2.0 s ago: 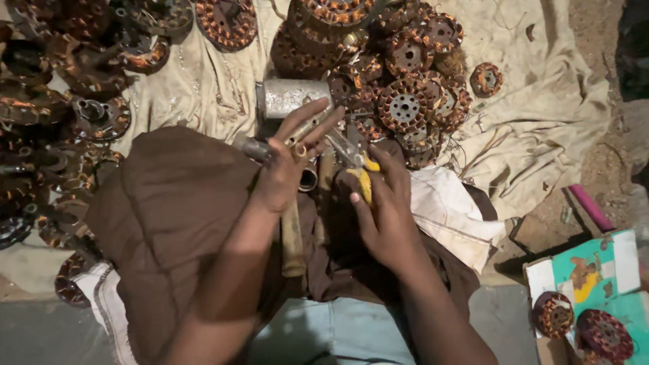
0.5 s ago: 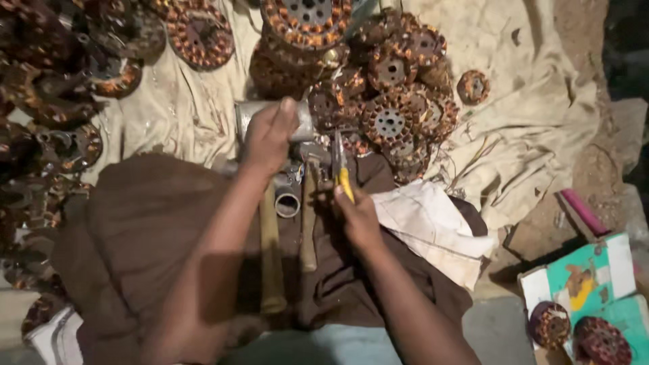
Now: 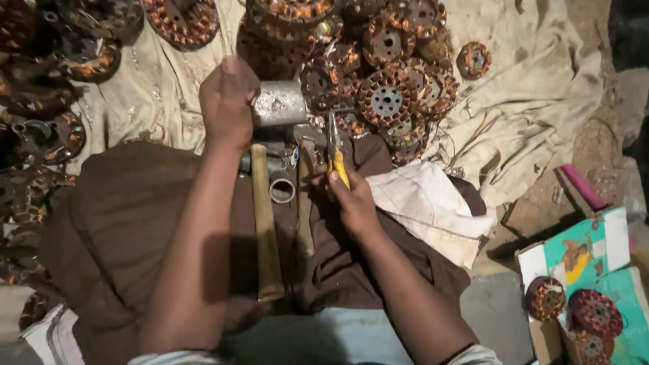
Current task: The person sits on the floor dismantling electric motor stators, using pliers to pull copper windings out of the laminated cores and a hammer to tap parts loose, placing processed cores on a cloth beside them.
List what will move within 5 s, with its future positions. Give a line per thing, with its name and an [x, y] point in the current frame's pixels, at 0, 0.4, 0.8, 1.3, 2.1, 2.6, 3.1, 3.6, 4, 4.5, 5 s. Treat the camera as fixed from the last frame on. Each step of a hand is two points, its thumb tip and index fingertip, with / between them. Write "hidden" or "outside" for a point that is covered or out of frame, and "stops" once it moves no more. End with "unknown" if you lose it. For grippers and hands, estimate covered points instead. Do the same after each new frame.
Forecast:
thin metal motor shaft: [227, 51] [266, 126] [265, 136] [271, 142] [280, 162] [291, 170] [263, 148] [279, 150] [290, 151] [275, 116] [327, 149]
yellow-handled pliers: [337, 158] [327, 160] [319, 167] [322, 175] [310, 221] [319, 217] [315, 178] [331, 190] [347, 161] [316, 159] [349, 150]
left hand: [235, 58]/[250, 93] [218, 49]/[246, 96] [226, 47]/[246, 96] [245, 52]/[258, 98] [245, 66]/[257, 121] [246, 78]/[258, 125] [205, 65]/[232, 108] [296, 91]/[291, 135] [252, 94]/[278, 94] [237, 81]/[259, 58] [326, 143]/[324, 121]
right hand: [332, 174]/[321, 171] [322, 186]/[328, 164] [325, 195]/[328, 169] [319, 194]/[328, 178] [338, 217]/[301, 229] [317, 231]/[303, 243] [321, 202]/[321, 177] [342, 203]/[324, 210] [351, 180]/[352, 162] [325, 180]/[327, 163] [354, 162]/[339, 160]

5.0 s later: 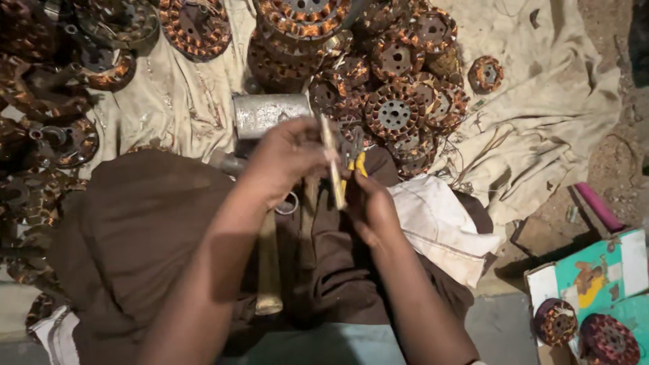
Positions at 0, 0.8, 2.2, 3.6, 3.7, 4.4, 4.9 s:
yellow-handled pliers: [355, 162] [340, 145] hidden hidden [357, 170] stops
short steel pipe: [287, 202] [287, 202] [319, 164] [279, 108] stops
copper-wound stator with shaft and bearing: [196, 25] [196, 25] [196, 25] [199, 21] [200, 22] [193, 83] [315, 248]
metal bearing puller with T-handle: [341, 154] [341, 154] [341, 154] [341, 154] [341, 154] [341, 154] [354, 136]
left hand: [330, 157]/[329, 134] [173, 195]/[168, 176] [77, 36]/[79, 36] [219, 28]/outside [214, 34]/outside [140, 83]/[163, 56] [271, 241]/[300, 192]
right hand: [359, 174]/[345, 172] [338, 162]/[337, 173] [333, 165]/[344, 142] [362, 165]/[368, 144] [367, 160]/[375, 143] [336, 162]/[352, 137] [355, 141]/[362, 137]

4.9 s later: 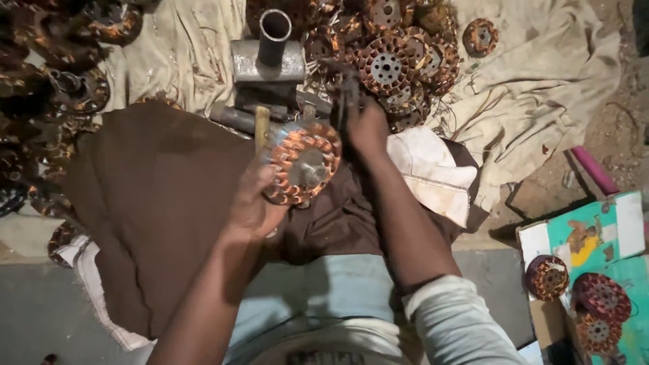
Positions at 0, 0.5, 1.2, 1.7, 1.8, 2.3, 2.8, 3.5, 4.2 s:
copper-wound stator with shaft and bearing: [301, 162] [300, 154] [336, 236] [166, 88] [206, 122] [289, 185] [300, 186] [299, 184] [294, 184]
metal bearing puller with T-handle: [348, 93] [410, 141] [389, 150] [378, 152] [378, 146] [384, 154] [354, 168] [339, 173] [348, 172]
large hammer with bamboo handle: [262, 137] [262, 137] [262, 137] [141, 128] [172, 133] stops
left hand: [263, 164]/[292, 130] [303, 144]/[295, 133] [317, 219]/[311, 201] [135, 88]/[122, 67] [168, 112]/[161, 95] [262, 172]/[269, 167] [286, 163]/[285, 153] [324, 213]/[303, 156] [313, 209]/[295, 160]
right hand: [350, 101]/[357, 98] [400, 140]/[409, 127] [403, 138]/[387, 130] [388, 139]/[374, 129] [384, 141]/[367, 126] [382, 153]/[377, 135] [352, 158]/[356, 146] [332, 172]/[331, 155] [344, 155]/[349, 141]

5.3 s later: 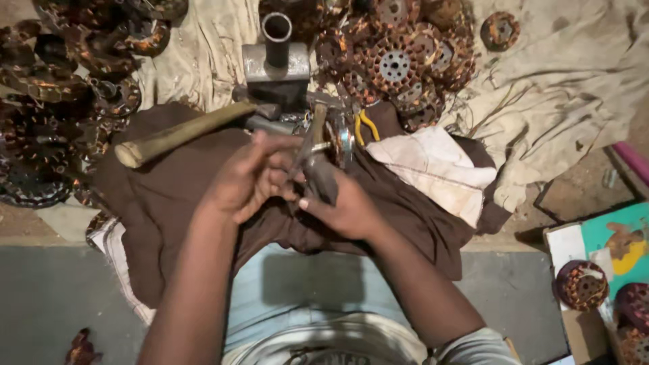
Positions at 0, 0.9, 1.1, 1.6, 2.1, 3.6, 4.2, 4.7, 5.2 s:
left hand: [280, 141]/[299, 144] [289, 153]/[298, 147] [290, 154]/[302, 146] [299, 166]/[307, 152] [300, 168]/[300, 151] [306, 174]/[312, 160] [307, 167]/[318, 160] [311, 169]/[311, 158] [305, 173]/[315, 157]
right hand: [302, 206]/[310, 173] [296, 202]/[301, 176] [294, 207]/[301, 185] [294, 207]/[297, 174] [294, 208]/[298, 178] [296, 208]/[302, 166] [298, 206]/[304, 172] [298, 208]/[303, 181] [297, 209]/[300, 171]

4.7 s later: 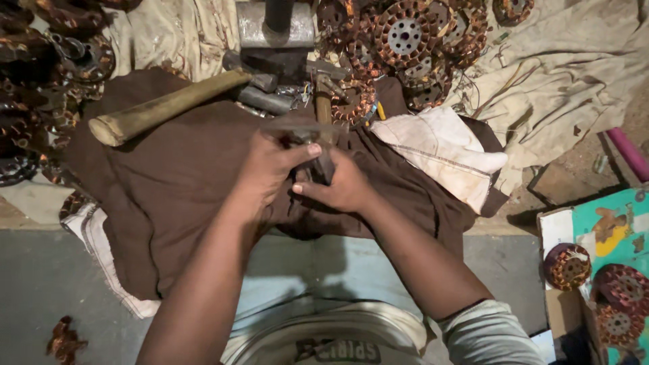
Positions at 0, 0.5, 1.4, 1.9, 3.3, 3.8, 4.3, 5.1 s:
copper-wound stator with shaft and bearing: [352, 101] [352, 101] [352, 101] [352, 101] [307, 161] [320, 165] [322, 167] [325, 164]
metal bearing puller with T-handle: [317, 161] [312, 159] [316, 159] [312, 161] [383, 146] [369, 159] [364, 156] [361, 143]
left hand: [313, 148]/[312, 135] [307, 153]/[317, 135] [309, 142]/[314, 138] [307, 146]/[304, 127] [277, 144]/[283, 131] [298, 140]/[305, 131] [316, 155]/[311, 127] [339, 173]/[330, 135]
right hand: [296, 190]/[302, 160] [296, 190]/[299, 149] [296, 190]/[302, 161] [294, 193]/[296, 157] [354, 170]/[367, 127] [349, 181]/[357, 143] [345, 180]/[356, 142] [349, 165]/[359, 120]

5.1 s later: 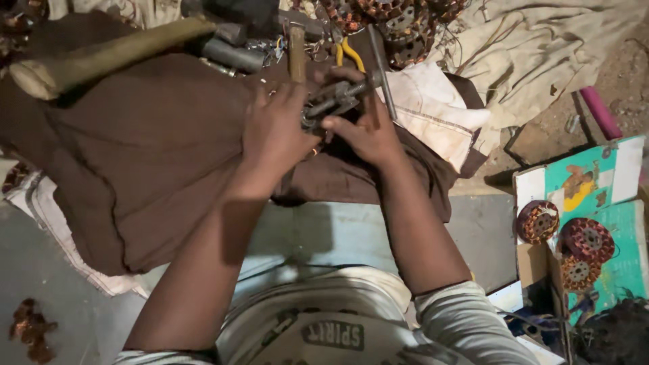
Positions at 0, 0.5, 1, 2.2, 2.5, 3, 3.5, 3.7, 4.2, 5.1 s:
copper-wound stator with shaft and bearing: [302, 122] [301, 121] [301, 122] [297, 126] [299, 128] [298, 127] [296, 127] [290, 127] [289, 130] [287, 132]
metal bearing puller with T-handle: [340, 98] [340, 98] [337, 99] [337, 114] [339, 120] [337, 115] [328, 118] [318, 118] [317, 125] [322, 127]
left hand: [317, 133]/[306, 90] [330, 135]/[301, 97] [328, 137]/[305, 93] [322, 143]/[306, 99] [322, 144]/[307, 102] [320, 142]/[308, 102] [311, 138]/[304, 102] [305, 142]/[299, 98] [295, 141]/[290, 105] [296, 143]/[292, 103]
right hand: [328, 122]/[337, 73] [361, 89]/[355, 80] [350, 95]/[355, 72] [370, 90]/[372, 69] [375, 109]/[376, 58] [362, 101]/[372, 64] [369, 120]/[358, 97] [347, 121]/[347, 93] [342, 123]/[346, 78] [348, 96]/[359, 61]

